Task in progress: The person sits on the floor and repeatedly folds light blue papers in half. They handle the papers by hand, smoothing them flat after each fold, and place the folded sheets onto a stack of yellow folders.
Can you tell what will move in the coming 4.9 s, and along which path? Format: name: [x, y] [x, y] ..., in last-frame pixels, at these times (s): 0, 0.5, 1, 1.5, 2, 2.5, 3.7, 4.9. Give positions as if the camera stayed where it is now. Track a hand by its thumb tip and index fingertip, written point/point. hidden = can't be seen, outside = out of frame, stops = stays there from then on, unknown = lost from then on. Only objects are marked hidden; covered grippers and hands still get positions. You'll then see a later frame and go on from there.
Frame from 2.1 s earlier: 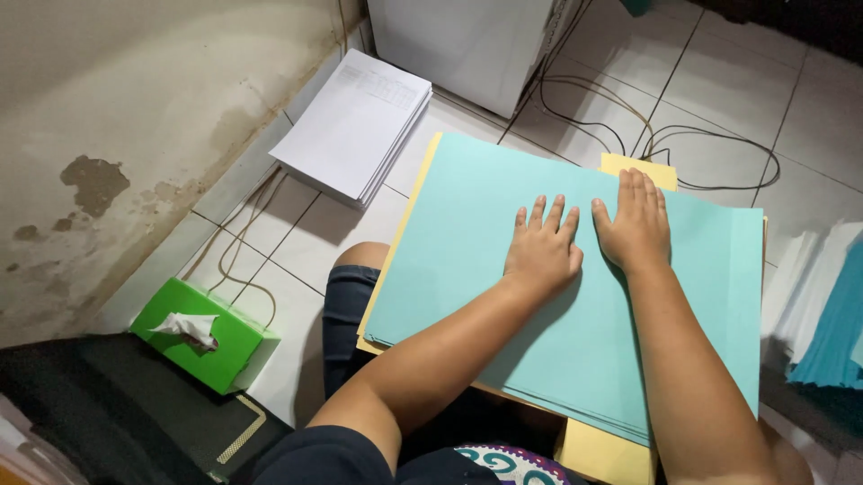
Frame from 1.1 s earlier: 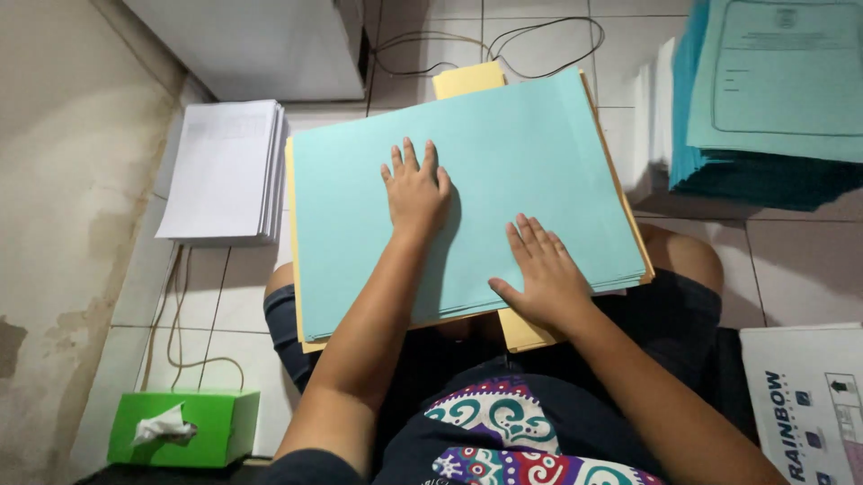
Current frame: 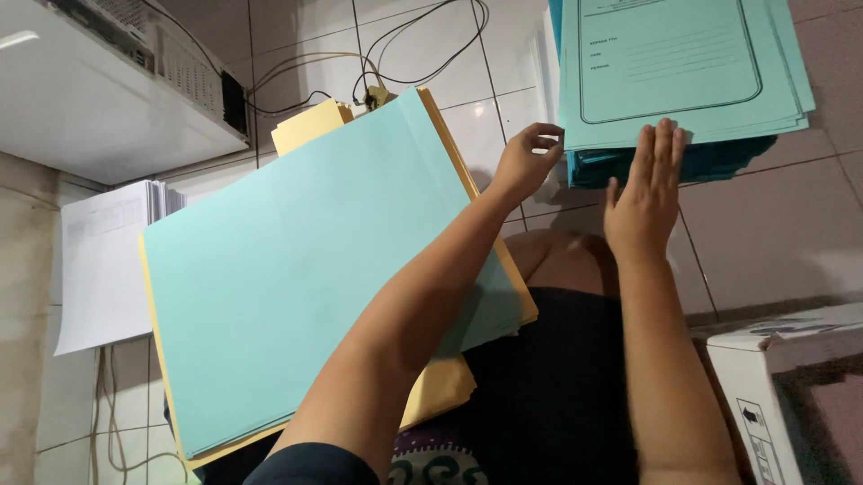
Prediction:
light blue printed paper folder: [674, 57] [674, 57] [674, 71] [681, 68] [468, 111] [426, 214] [412, 215] [313, 281]
left hand: [557, 151]/[560, 131] [570, 155]/[560, 133] [577, 132]/[563, 141] [582, 104]/[570, 115] [317, 315]/[338, 307] [292, 310]/[281, 274] [306, 333]/[284, 278] outside/[2, 351]
right hand: [619, 178]/[645, 127] [616, 177]/[644, 125] [637, 171]/[647, 130] [624, 177]/[645, 132] [507, 277]/[505, 235] [442, 298]/[445, 248] [427, 287]/[441, 248] [275, 366]/[274, 308]

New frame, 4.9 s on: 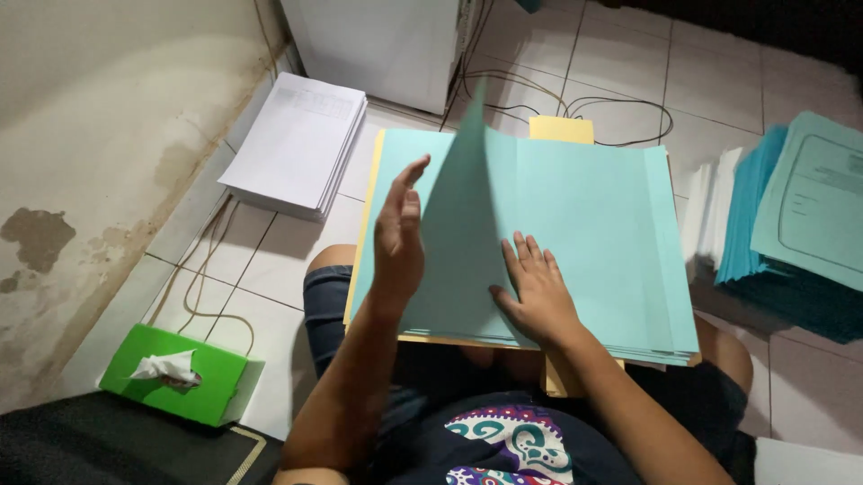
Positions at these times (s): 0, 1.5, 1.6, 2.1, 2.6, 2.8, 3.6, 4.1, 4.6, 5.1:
light blue printed paper folder: [519, 242] [499, 248] [499, 246] [502, 259] [509, 253] [511, 243] [498, 255] [485, 248] [436, 234] [436, 234]
left hand: [409, 193]/[423, 157] [544, 207]/[534, 172] [547, 207]/[534, 174] [556, 199]/[531, 172] [547, 193]/[531, 170] [547, 213]/[538, 184] [543, 137]/[516, 115] [560, 254]/[555, 218] [707, 258]/[709, 257] [747, 247]/[747, 244]
right hand: [491, 290]/[503, 245] [624, 229]/[642, 201] [627, 248]/[644, 219] [622, 208]/[636, 181] [610, 240]/[636, 212] [617, 273]/[648, 249] [619, 268]/[650, 244] [623, 263]/[655, 240] [827, 305]/outside [789, 303]/[849, 277]

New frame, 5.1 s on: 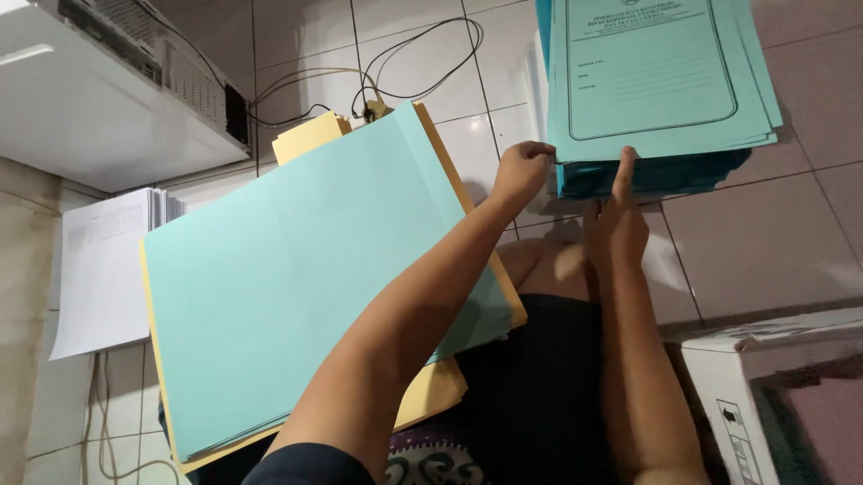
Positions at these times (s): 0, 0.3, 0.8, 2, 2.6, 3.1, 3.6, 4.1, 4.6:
light blue printed paper folder: [654, 70] [655, 68] [569, 53] [424, 216] [422, 216] [430, 215] [431, 214] [432, 215] [426, 203]
left hand: [545, 158]/[552, 150] [593, 126]/[581, 150] [458, 163]/[473, 162] [313, 339]/[288, 286] [315, 345]/[297, 291] stops
right hand: [599, 203]/[632, 150] [595, 205]/[630, 152] [677, 227]/[645, 189] [447, 308]/[457, 256] [445, 305]/[456, 256] [464, 294]/[463, 257] [437, 269]/[458, 247] [440, 268]/[465, 242] [410, 232]/[384, 232]

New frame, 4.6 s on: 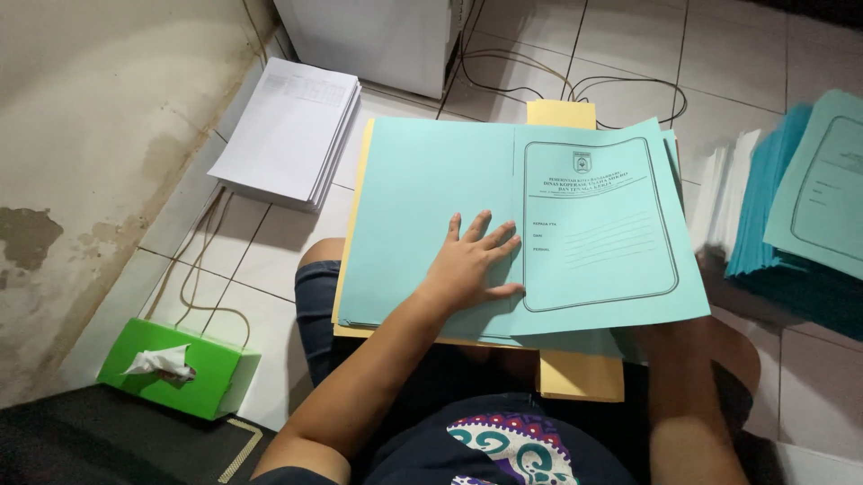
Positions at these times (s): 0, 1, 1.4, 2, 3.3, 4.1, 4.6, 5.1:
light blue printed paper folder: [600, 222] [504, 221] [504, 230] [505, 239] [501, 242] [490, 237] [433, 222] [433, 222]
left hand: [520, 286]/[521, 240] [306, 197]/[334, 178] [529, 186]/[528, 160] [532, 199]/[527, 166] [535, 178]/[524, 148] [547, 286]/[545, 246] [585, 263]/[577, 255] [764, 237]/[772, 212]
right hand: [685, 243]/[636, 230] [492, 296]/[498, 252] [504, 283]/[509, 243] [621, 268]/[649, 242] [623, 255]/[648, 225] [607, 272]/[642, 241] [653, 269]/[657, 241] [844, 290]/outside

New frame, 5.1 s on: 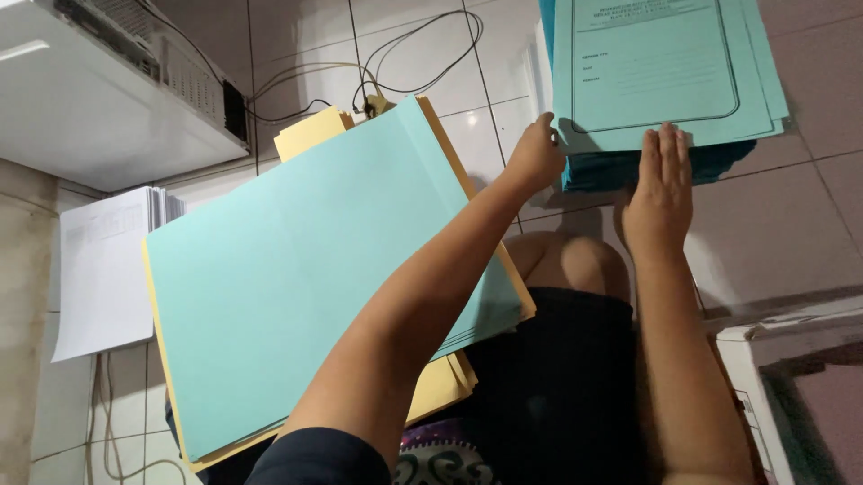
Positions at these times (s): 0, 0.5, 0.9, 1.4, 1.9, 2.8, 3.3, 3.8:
light blue printed paper folder: [657, 65] [654, 82] [658, 81] [539, 137] [391, 232] [393, 225] [390, 231] [378, 235]
left hand: [552, 152]/[551, 120] [562, 134]/[554, 124] [589, 103]/[578, 112] [382, 266]/[386, 244] [281, 308]/[276, 285] [320, 342]/[291, 284] stops
right hand: [635, 172]/[649, 134] [628, 180]/[648, 133] [625, 180]/[647, 132] [583, 227]/[579, 217] [445, 268]/[450, 220] [457, 254]/[456, 223] [450, 259]/[447, 238] [385, 297]/[404, 250]

